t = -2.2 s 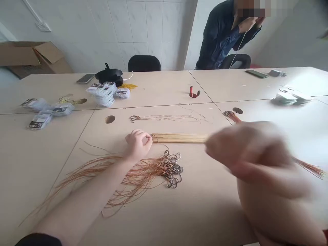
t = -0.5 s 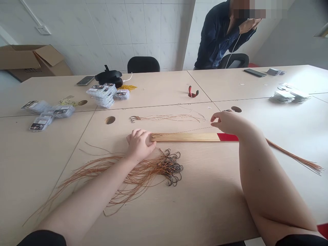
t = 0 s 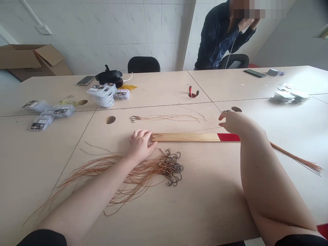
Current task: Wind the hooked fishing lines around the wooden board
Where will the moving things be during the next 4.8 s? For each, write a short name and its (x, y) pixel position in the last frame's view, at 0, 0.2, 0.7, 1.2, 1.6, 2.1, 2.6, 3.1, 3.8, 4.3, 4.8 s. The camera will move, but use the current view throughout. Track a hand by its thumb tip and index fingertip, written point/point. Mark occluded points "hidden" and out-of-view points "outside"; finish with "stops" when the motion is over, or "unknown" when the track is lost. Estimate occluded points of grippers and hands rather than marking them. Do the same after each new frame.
wooden board with red end: (197, 137) (197, 137) (197, 137) (197, 134) (192, 139) (186, 158) (193, 147) (195, 139) (201, 148) stops
orange fishing line with hook: (189, 132) (189, 135) (188, 135) (188, 137) (182, 136) (179, 144) hidden hidden (191, 140) (198, 130) (204, 133)
left hand: (156, 142)/(154, 133) (156, 142)/(155, 134) (156, 142)/(155, 136) (156, 138)/(152, 128) (146, 128)/(147, 125) (147, 128)/(153, 127) (147, 129)/(154, 129) (142, 126)/(154, 129) (159, 141)/(161, 140) stops
right hand: (222, 124)/(221, 121) (222, 125)/(221, 120) (203, 130)/(202, 122) (188, 142)/(188, 136) (180, 144)/(184, 138) (168, 132)/(174, 134) (175, 136)/(179, 131) (187, 142)/(191, 134) (186, 146)/(184, 145) (192, 131)/(194, 134) (186, 136)/(184, 134)

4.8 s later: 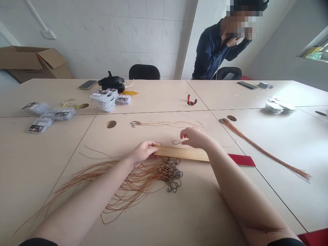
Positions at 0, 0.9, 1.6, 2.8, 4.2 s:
orange fishing line with hook: (202, 140) (185, 132) (184, 137) (185, 139) (183, 135)
right hand: (185, 143)/(183, 140) (167, 139)/(162, 142) (169, 145)/(163, 145) (167, 145)/(164, 144) (165, 148)/(163, 150)

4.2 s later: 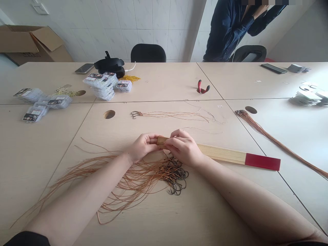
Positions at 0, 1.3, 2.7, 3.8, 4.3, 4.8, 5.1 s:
right hand: (168, 145)/(165, 147) (172, 140)/(173, 143) (173, 139)/(176, 144) (173, 140)/(175, 145) (173, 140)/(174, 145) (173, 142)/(170, 143) (171, 143)/(165, 139)

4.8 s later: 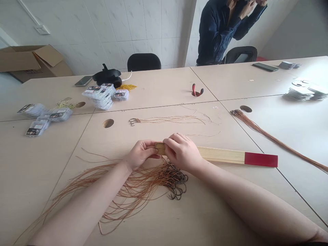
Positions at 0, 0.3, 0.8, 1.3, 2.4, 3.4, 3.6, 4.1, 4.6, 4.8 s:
orange fishing line with hook: (189, 135) (189, 135) (189, 135) (189, 135) (189, 134) (189, 135) (189, 135) (189, 135) (191, 142) (191, 143)

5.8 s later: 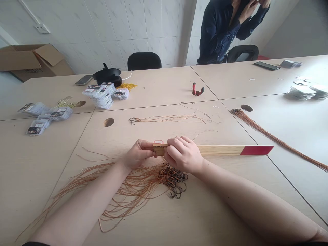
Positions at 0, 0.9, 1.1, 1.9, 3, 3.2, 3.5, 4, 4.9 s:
wooden board with red end: (212, 150) (212, 149) (211, 147) (211, 152) (210, 151) (210, 151) (209, 150) (211, 150) (221, 150)
left hand: (159, 154)/(164, 148) (159, 153)/(163, 148) (158, 155)/(162, 150) (160, 149)/(165, 145) (157, 146)/(159, 145) (157, 146)/(158, 145) (157, 146)/(159, 145) (157, 147)/(158, 146) (153, 146)/(160, 147)
right hand: (167, 151)/(170, 153) (168, 151)/(171, 154) (169, 152)/(171, 155) (170, 144)/(170, 146) (170, 148)/(163, 145) (170, 149)/(162, 144) (169, 149)/(162, 144) (171, 149)/(164, 147) (190, 155)/(175, 153)

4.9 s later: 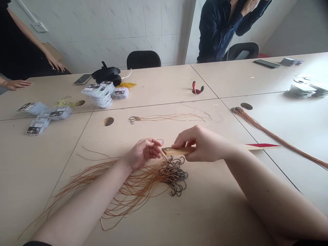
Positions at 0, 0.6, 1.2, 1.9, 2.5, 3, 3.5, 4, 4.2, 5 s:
wooden board with red end: (220, 148) (212, 144) (211, 144) (211, 144) (210, 144) (211, 144) (211, 144) (211, 136) (218, 131) (207, 137)
orange fishing line with hook: (197, 142) (195, 140) (195, 140) (195, 140) (194, 140) (195, 140) (194, 140) (196, 128) (204, 121) (191, 135)
left hand: (153, 145)/(160, 145) (155, 138)/(162, 138) (157, 141)/(162, 140) (156, 142)/(161, 141) (156, 142)/(161, 142) (156, 142)/(161, 141) (156, 143)/(161, 140) (152, 138)/(160, 141) (152, 139)/(160, 142) (157, 143)/(159, 141)
right hand: (190, 153)/(175, 152) (172, 143)/(165, 141) (172, 144)/(165, 142) (172, 144)/(165, 142) (171, 145)/(164, 142) (171, 145)/(164, 143) (172, 145)/(164, 142) (184, 137)/(172, 132) (193, 131)/(185, 124) (170, 145)/(164, 138)

